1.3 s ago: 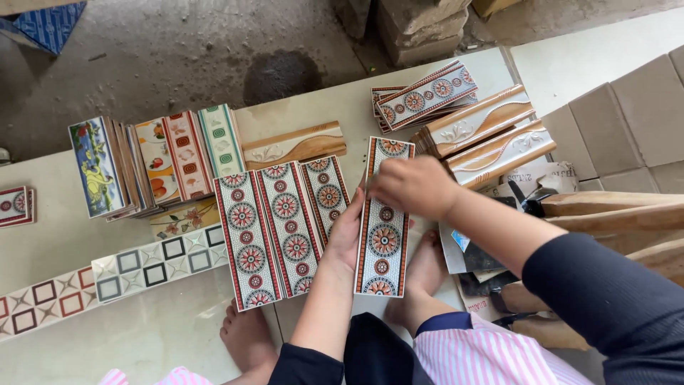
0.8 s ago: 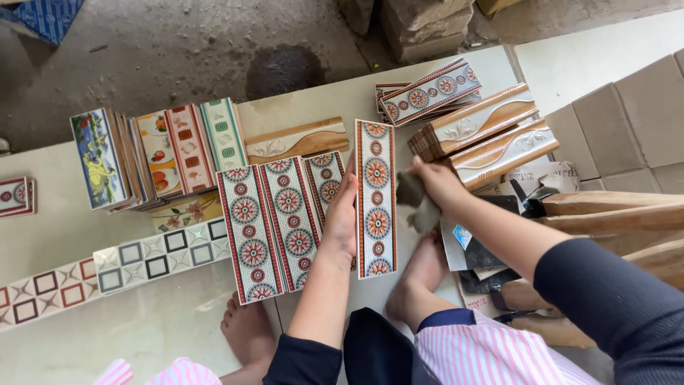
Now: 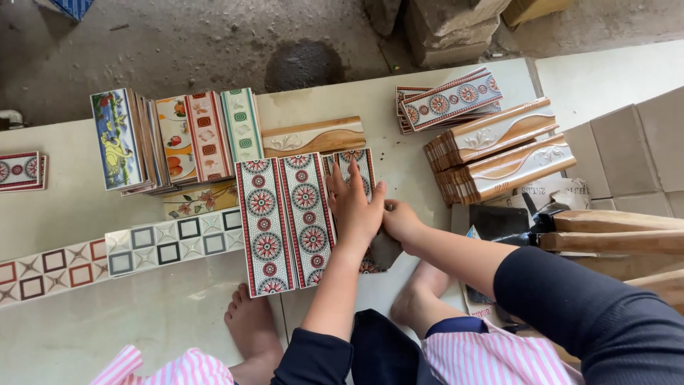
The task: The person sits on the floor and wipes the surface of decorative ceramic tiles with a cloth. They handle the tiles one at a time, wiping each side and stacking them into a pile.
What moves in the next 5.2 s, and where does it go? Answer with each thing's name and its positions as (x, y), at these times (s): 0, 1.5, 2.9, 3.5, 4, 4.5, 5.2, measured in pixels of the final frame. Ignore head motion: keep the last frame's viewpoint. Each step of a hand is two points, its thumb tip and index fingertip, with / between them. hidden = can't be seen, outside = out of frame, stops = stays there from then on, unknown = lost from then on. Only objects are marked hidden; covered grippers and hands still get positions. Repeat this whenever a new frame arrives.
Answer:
grey wiping cloth: (383, 249) (449, 148) hidden (479, 85) (417, 116) (355, 210) (422, 195)
border tile with orange medallions: (354, 211) (356, 228) stops
border tile with orange medallions: (451, 98) (451, 98) (451, 98) (451, 98) (354, 136) (319, 169) (338, 218)
left hand: (382, 182)/(351, 160) (398, 188)/(378, 169) (407, 186)/(394, 167) (428, 168)/(411, 131) (372, 175)/(364, 127) (287, 164)/(347, 187) (321, 195)/(377, 234)
right hand: (368, 204)/(373, 206) (421, 133)/(397, 109) (428, 132)/(405, 106) (473, 56)/outside (403, 56)/(418, 61) (305, 253)/(301, 244) (313, 245)/(308, 217)

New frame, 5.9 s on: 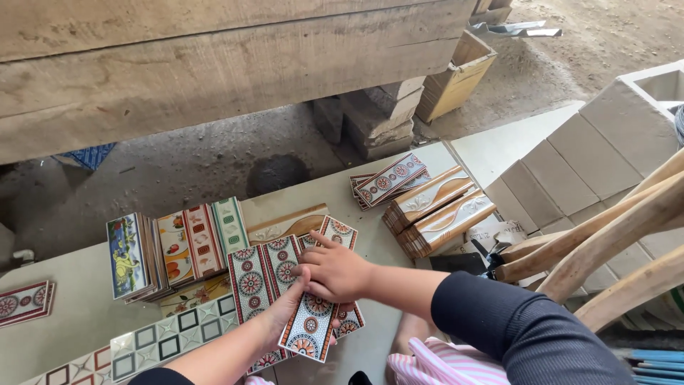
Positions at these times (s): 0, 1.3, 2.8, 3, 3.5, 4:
grey wiping cloth: (411, 214) (362, 206) (374, 223) (347, 209) (368, 237) (341, 270)
border tile with orange medallions: (318, 289) (320, 286) (295, 259) stops
left hand: (305, 266)/(345, 301) (326, 275)/(346, 289) (300, 255)/(321, 264) (302, 258)/(319, 266) (302, 254)/(321, 267) (301, 251)/(322, 267)
right hand: (301, 285)/(290, 272) (289, 235)/(289, 211) (347, 198)/(357, 201) (355, 188)/(348, 184) (354, 185)/(346, 182) (357, 241)/(347, 246)

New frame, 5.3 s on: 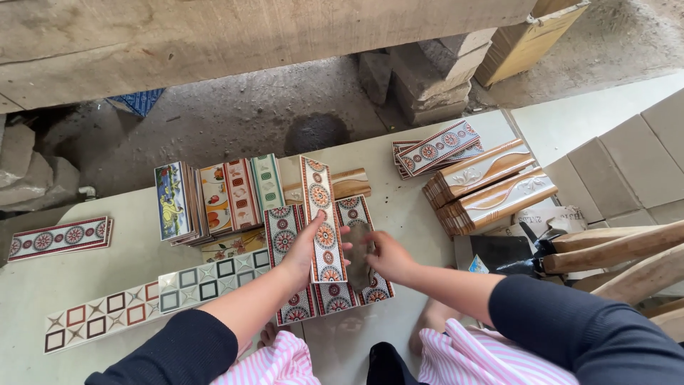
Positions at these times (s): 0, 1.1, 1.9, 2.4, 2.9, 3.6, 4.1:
grey wiping cloth: (359, 255) (373, 205) (314, 224) (348, 234) (375, 237) (389, 237) (355, 217)
border tile with orange medallions: (323, 219) (316, 224) (315, 225) (345, 223) (364, 205) (366, 252) (375, 223)
left hand: (325, 211)/(337, 222) (318, 213)/(320, 225) (310, 202)/(335, 220) (321, 195)/(336, 212) (325, 210)/(330, 211) (344, 226)/(365, 258) (338, 226)/(368, 249)
right hand: (365, 257)/(361, 243) (389, 180)/(375, 175) (320, 289)/(299, 255) (335, 232)/(365, 218) (395, 207)/(386, 226) (366, 224)/(388, 215) (351, 228)/(348, 188)

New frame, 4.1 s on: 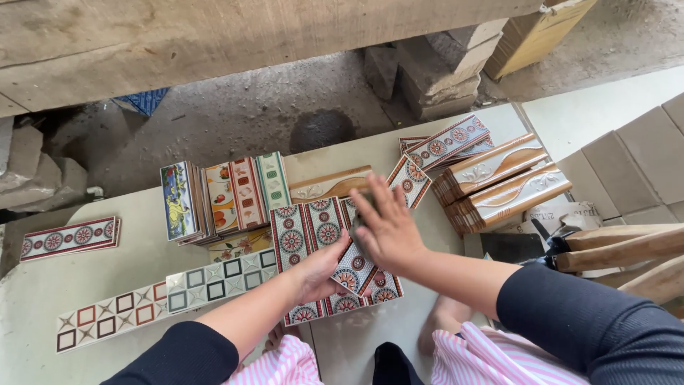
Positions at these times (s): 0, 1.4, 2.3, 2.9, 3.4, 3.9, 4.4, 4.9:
grey wiping cloth: (361, 219) (417, 176) (360, 162) (408, 186) (427, 177) (380, 188) (399, 204) (386, 191)
border tile with orange medallions: (382, 225) (384, 221) (359, 210) (383, 233) (373, 236) (380, 229) (375, 246) (375, 233)
left hand: (344, 227)/(374, 251) (356, 224)/(383, 241) (331, 217)/(364, 230) (361, 243)/(378, 246) (354, 256)/(371, 248) (352, 264)/(364, 245) (357, 284)/(369, 259) (360, 281)/(374, 257)
right hand: (357, 230)/(353, 189) (389, 135)/(403, 143) (368, 222)/(353, 201) (358, 263)/(343, 211) (386, 250)/(361, 190) (357, 268)/(340, 210) (360, 265)/(355, 206) (376, 208)/(372, 168)

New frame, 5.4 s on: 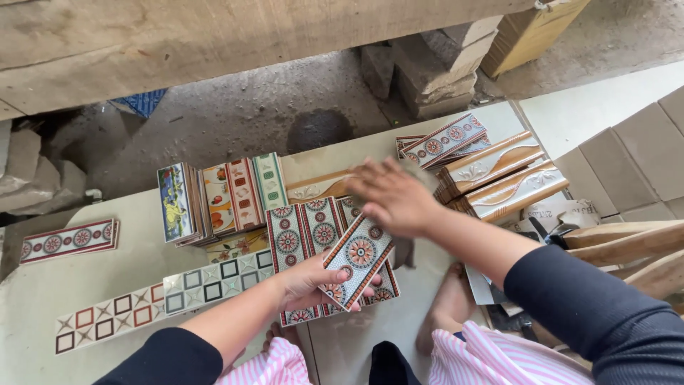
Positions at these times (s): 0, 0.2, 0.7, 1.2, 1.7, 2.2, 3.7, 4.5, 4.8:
grey wiping cloth: (404, 219) (405, 197) (406, 211) (364, 245) (377, 256) (321, 241) (317, 234) (312, 253) (315, 236)
border tile with orange medallions: (371, 237) (372, 240) (367, 242) (371, 245) (361, 254) (332, 236) (359, 232) (340, 249) (358, 237)
left hand: (352, 278)/(366, 254) (354, 280)/(368, 255) (350, 285)/(365, 257) (354, 280)/(369, 259) (331, 223)/(314, 237) (375, 262)/(361, 205) (310, 227)/(325, 205) (383, 286)/(377, 211) (335, 238)/(328, 190)
right hand: (359, 217)/(341, 185) (349, 238)/(333, 195) (360, 217)/(341, 180) (362, 215)/(350, 179) (376, 188)/(406, 213) (367, 189)/(375, 226) (395, 192)/(399, 217) (375, 205)/(387, 234) (395, 194)/(408, 226)

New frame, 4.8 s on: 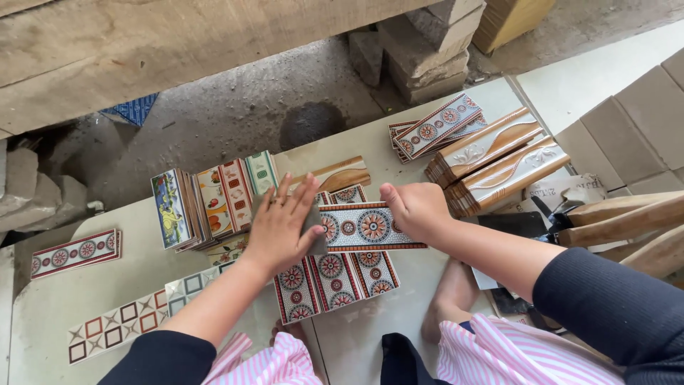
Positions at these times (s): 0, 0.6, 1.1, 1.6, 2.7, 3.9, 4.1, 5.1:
grey wiping cloth: (307, 230) (317, 265) (352, 266) (365, 258) (386, 244) (421, 195) (384, 238) (413, 262)
border tile with orange medallions: (351, 228) (337, 263) (354, 263) (354, 265) (367, 264) (353, 226) (343, 222) (364, 237)
left hand: (327, 231)/(318, 182) (369, 242)/(358, 188) (315, 232)/(329, 287) (324, 243)/(337, 303) (336, 261)/(366, 290) (332, 252)/(360, 270) (335, 240)/(355, 261) (339, 258)/(342, 262)
right hand: (385, 183)/(402, 214) (351, 213)/(378, 230) (363, 232)/(376, 218) (387, 227)/(386, 221) (328, 275)/(343, 255) (400, 152)/(418, 174) (371, 199)/(368, 221) (370, 237)/(390, 245)

